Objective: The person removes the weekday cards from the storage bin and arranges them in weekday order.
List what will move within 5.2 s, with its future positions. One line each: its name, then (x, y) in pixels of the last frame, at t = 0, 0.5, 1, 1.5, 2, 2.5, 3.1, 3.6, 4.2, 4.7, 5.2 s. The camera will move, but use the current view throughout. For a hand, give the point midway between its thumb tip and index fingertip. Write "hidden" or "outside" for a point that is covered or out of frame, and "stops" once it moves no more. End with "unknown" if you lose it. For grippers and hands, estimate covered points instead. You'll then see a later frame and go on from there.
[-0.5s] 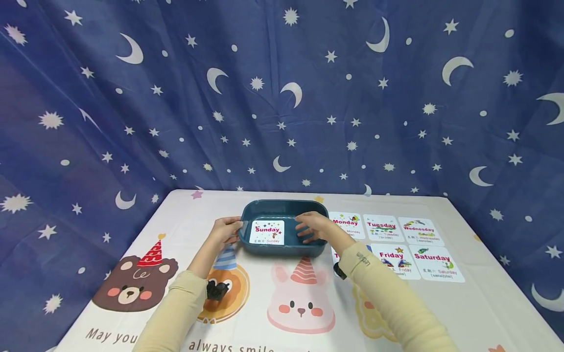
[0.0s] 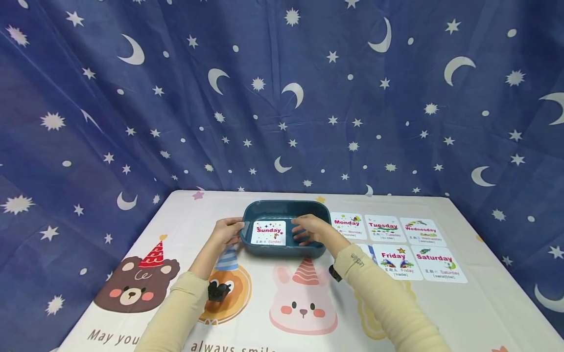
white Sunday card: (269, 233) (269, 233) (266, 233) (265, 231) (266, 229) (265, 227) (269, 224) (275, 223) (288, 227) (301, 233) (315, 242)
right hand: (292, 221) (288, 224) (283, 223) (285, 221) (279, 222) (278, 222) (285, 219) (293, 216) (305, 219) (317, 224) (330, 231)

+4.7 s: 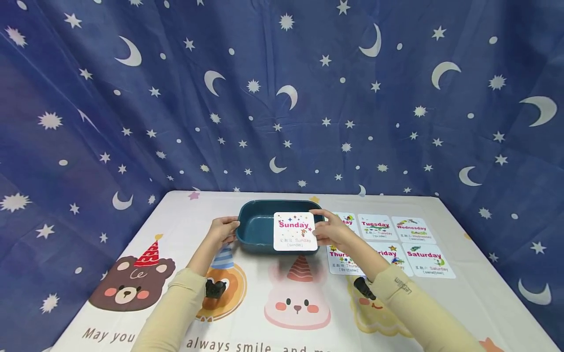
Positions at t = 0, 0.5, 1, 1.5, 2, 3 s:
white Sunday card: (295, 231) (309, 240) (326, 258) (344, 288) (352, 296) (355, 301)
right hand: (311, 222) (324, 229) (337, 244) (352, 269) (358, 279) (359, 289)

